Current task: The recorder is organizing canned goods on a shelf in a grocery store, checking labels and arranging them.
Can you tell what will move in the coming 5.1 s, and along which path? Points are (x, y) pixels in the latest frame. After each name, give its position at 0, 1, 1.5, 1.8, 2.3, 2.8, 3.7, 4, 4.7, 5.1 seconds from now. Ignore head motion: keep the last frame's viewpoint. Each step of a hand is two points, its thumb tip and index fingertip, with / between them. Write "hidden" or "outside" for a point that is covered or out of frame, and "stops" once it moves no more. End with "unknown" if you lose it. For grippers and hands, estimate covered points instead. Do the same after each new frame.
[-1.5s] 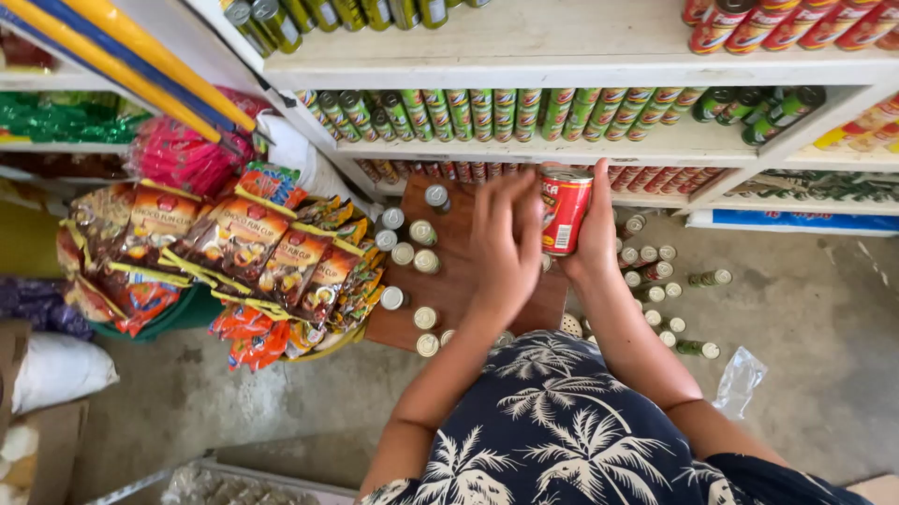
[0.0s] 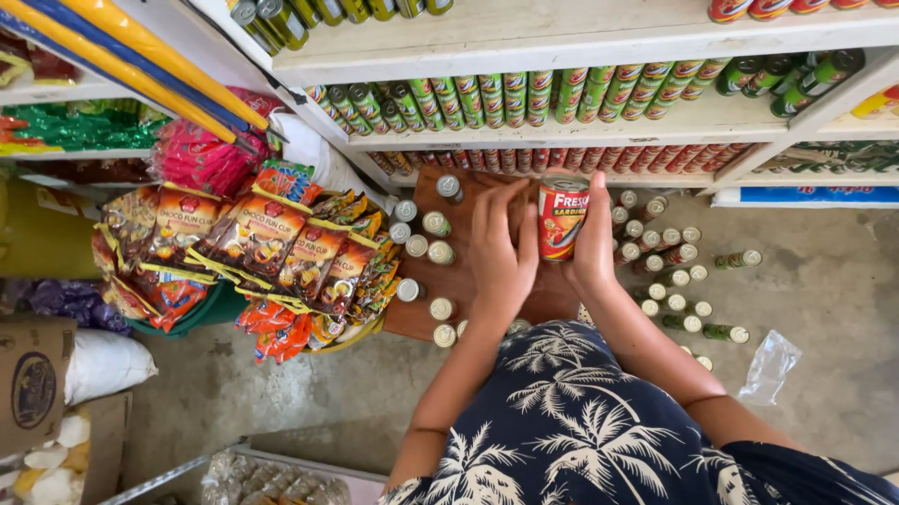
red Fresca sardine can: (560, 217) (553, 227) (541, 212) (554, 230) (555, 236) (550, 249) (548, 209) (556, 219) (573, 214) (566, 227)
brown cloth: (517, 217) (522, 233) (536, 255) (507, 245) (523, 236) (507, 238) (551, 254) (518, 235) (489, 278) (523, 268)
left hand: (534, 209)/(528, 183) (543, 212)/(546, 189) (559, 244)/(559, 222) (526, 232)/(518, 214) (547, 218)/(544, 196) (532, 224)/(534, 208) (571, 258)/(572, 245) (519, 201)/(519, 183) (503, 244)/(501, 219) (540, 258)/(542, 242)
right hand: (608, 165)/(564, 176) (568, 182)/(548, 168) (555, 182)/(529, 186) (583, 178)/(545, 179) (554, 190)/(534, 202) (543, 201)/(532, 223) (573, 163)/(536, 186) (551, 189)/(552, 178) (538, 236)/(584, 166) (542, 237)/(557, 201)

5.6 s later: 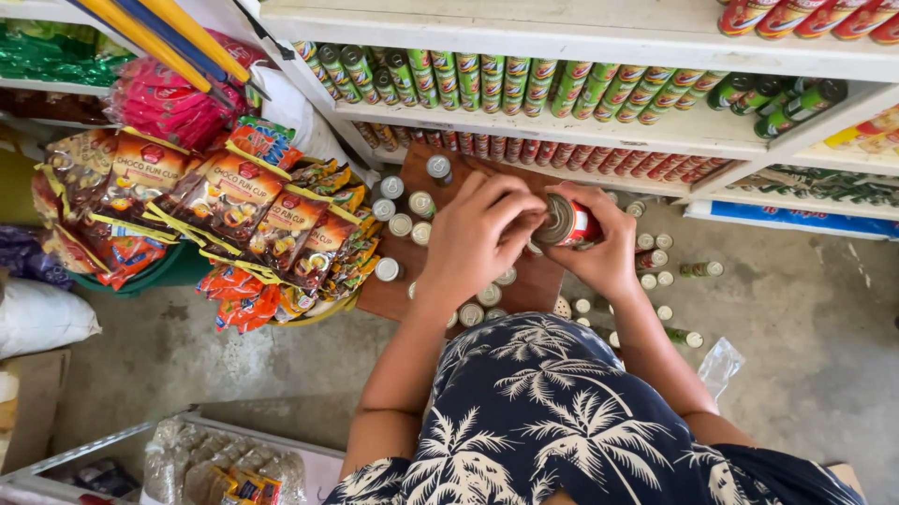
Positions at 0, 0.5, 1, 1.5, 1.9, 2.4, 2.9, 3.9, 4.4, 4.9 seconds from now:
red Fresca sardine can: (569, 222) (570, 220) (564, 222) (561, 194) (569, 187) (575, 182) (553, 195) outside outside outside
brown cloth: (523, 229) (528, 223) (521, 221) (497, 242) (515, 224) (511, 224) (505, 287) (443, 302) (421, 309) (428, 309)
left hand: (537, 229)/(545, 213) (540, 221)/(544, 200) (537, 210)/(541, 196) (511, 208)/(511, 182) (536, 204)/(530, 196) (530, 203)/(519, 193) (511, 231)/(512, 225) (463, 298)/(452, 272) (399, 283)/(416, 282) (405, 279)/(427, 276)
right hand: (540, 237)/(557, 193) (545, 227)/(558, 190) (541, 223)/(546, 192) (529, 212)/(563, 162) (589, 165)/(559, 170) (576, 173)/(590, 162) (524, 209)/(576, 156) outside outside outside

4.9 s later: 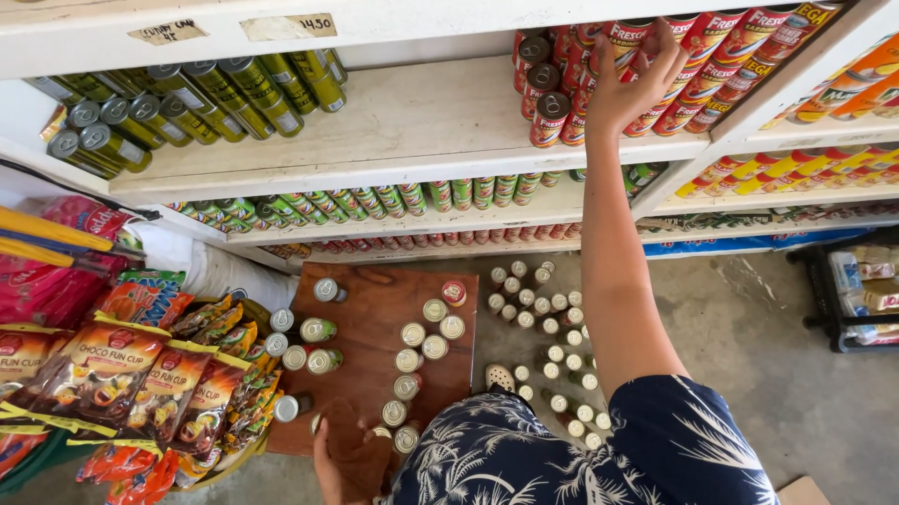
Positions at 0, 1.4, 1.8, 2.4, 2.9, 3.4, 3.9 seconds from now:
brown cloth: (354, 449) (364, 449) (354, 419) (334, 421) (358, 434) (377, 394) (401, 364)
red Fresca sardine can: (406, 439) (406, 439) (406, 439) (406, 439) (403, 370) (423, 359) (440, 326)
can with pale gold pull-tab lid: (317, 424) (317, 424) (317, 424) (317, 424) (317, 424) (317, 424) (411, 311)
can with pale gold pull-tab lid: (332, 481) (332, 481) (332, 481) (332, 481) (332, 481) (377, 360) (420, 339)
can with pale gold pull-tab lid: (403, 398) (403, 398) (403, 398) (403, 398) (403, 398) (403, 398) (427, 376)
can with pale gold pull-tab lid: (381, 435) (381, 435) (381, 435) (381, 435) (381, 435) (381, 435) (440, 375)
left hand: (324, 423)/(348, 411) (331, 418)/(351, 408) (320, 403)/(341, 383) (301, 406)/(328, 389) (352, 408)/(335, 411) (384, 370)/(363, 347) (408, 346)/(401, 317)
right hand: (602, 30)/(655, 17) (590, 64)/(640, 62) (599, 124)/(624, 121) (449, 398)/(441, 365) (437, 391)/(444, 357) (451, 386)/(464, 344) (461, 363)/(458, 311)

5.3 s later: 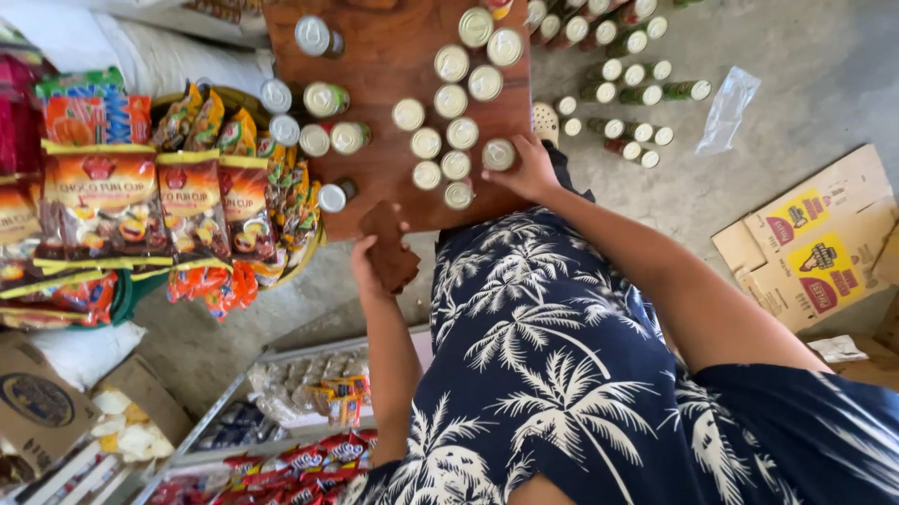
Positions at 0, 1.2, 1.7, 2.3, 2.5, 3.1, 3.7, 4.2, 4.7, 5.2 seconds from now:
brown cloth: (389, 247) (448, 251) (490, 244) (439, 208) (428, 204) (511, 225) (507, 223) (514, 230) (506, 225) (499, 208)
red Fresca sardine can: (497, 156) (392, 346) (445, 353) (489, 401) (500, 350) (480, 306) (473, 251) outside outside outside
left hand: (373, 231)/(377, 220) (472, 216)/(449, 205) (516, 231)/(489, 213) (475, 184)/(456, 166) (463, 178)/(442, 158) (539, 215)/(530, 206) (544, 209)/(514, 185) (551, 212)/(534, 190) (548, 211)/(523, 180) (531, 192)/(505, 172)
right hand: (483, 178)/(504, 142) (456, 121)/(435, 141) (503, 103)/(477, 130) (454, 124)/(430, 131) (465, 109)/(448, 108) (529, 66)/(479, 115) (528, 75)/(511, 45) (544, 96)/(493, 100) (541, 95)/(471, 66) (527, 64)/(474, 76)

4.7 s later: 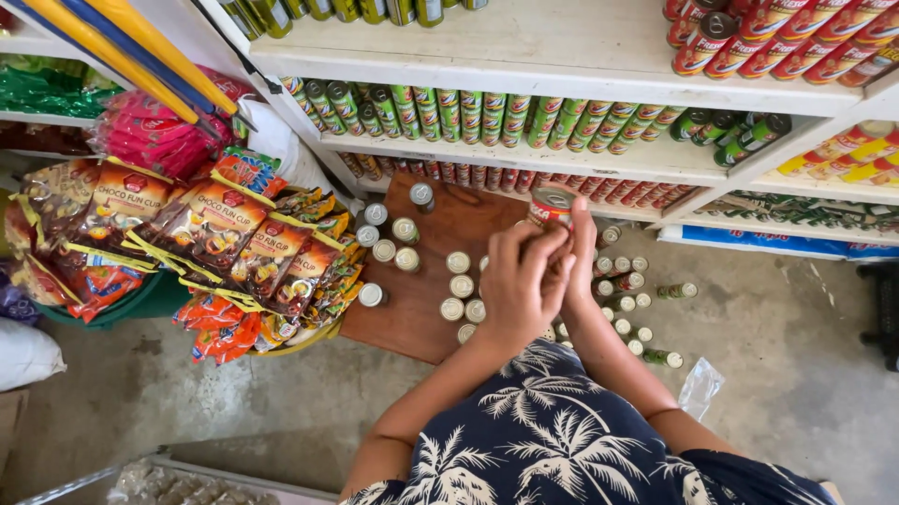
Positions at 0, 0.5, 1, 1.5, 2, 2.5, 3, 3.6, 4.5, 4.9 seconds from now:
brown cloth: (545, 260) (540, 258) (512, 250) (527, 259) (504, 253) (506, 254) (511, 241) (508, 247) (521, 292) (464, 286)
red Fresca sardine can: (552, 213) (553, 219) (551, 236) (560, 221) (545, 245) (539, 232) (549, 229) (542, 229) (553, 213) (547, 208)
left hand: (572, 259)/(564, 234) (562, 255)/(552, 237) (530, 233)/(526, 222) (553, 249)/(541, 235) (519, 221)/(520, 211) (516, 204)/(521, 198) (526, 193)/(525, 185) (511, 209)/(511, 200) (514, 213)/(550, 223) (452, 230)/(461, 215)
right hand: (582, 205)/(546, 188) (579, 188)/(545, 194) (563, 208)/(559, 199) (588, 204)/(556, 192) (525, 224)/(548, 207) (560, 184)/(557, 184) (601, 183)/(546, 185) (576, 178)/(535, 189) (517, 227)/(564, 174) (509, 224)/(543, 175)

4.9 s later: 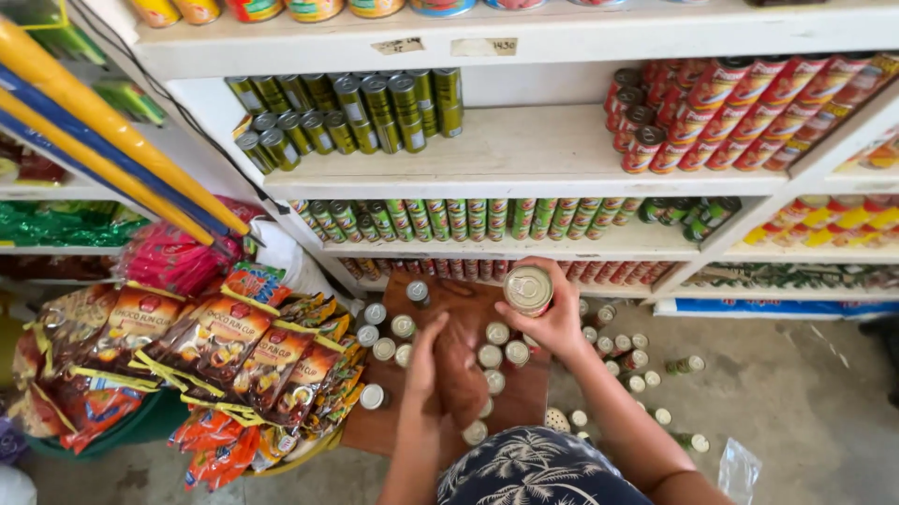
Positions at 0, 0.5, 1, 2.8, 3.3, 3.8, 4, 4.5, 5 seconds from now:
brown cloth: (461, 370) (495, 327) (517, 339) (490, 400) (487, 408) (490, 419) (473, 436) (421, 430) (526, 303)
red Fresca sardine can: (528, 292) (536, 312) (527, 312) hidden hidden hidden hidden hidden hidden
red and gold Mega can: hidden hidden hidden (502, 269) (502, 269) (502, 269) (502, 269) (537, 290) (532, 277)
left hand: (445, 317)/(454, 303) (513, 316)/(518, 303) (537, 334)/(542, 321) (504, 390)/(498, 385) (503, 397)/(499, 389) (469, 402)/(480, 390) (448, 419)/(461, 402) (400, 406)/(416, 389) (539, 325)/(532, 289)
right hand: (496, 309)/(521, 263) (514, 330)/(522, 285) (519, 332)/(518, 296) (695, 111)/(721, 115) unknown

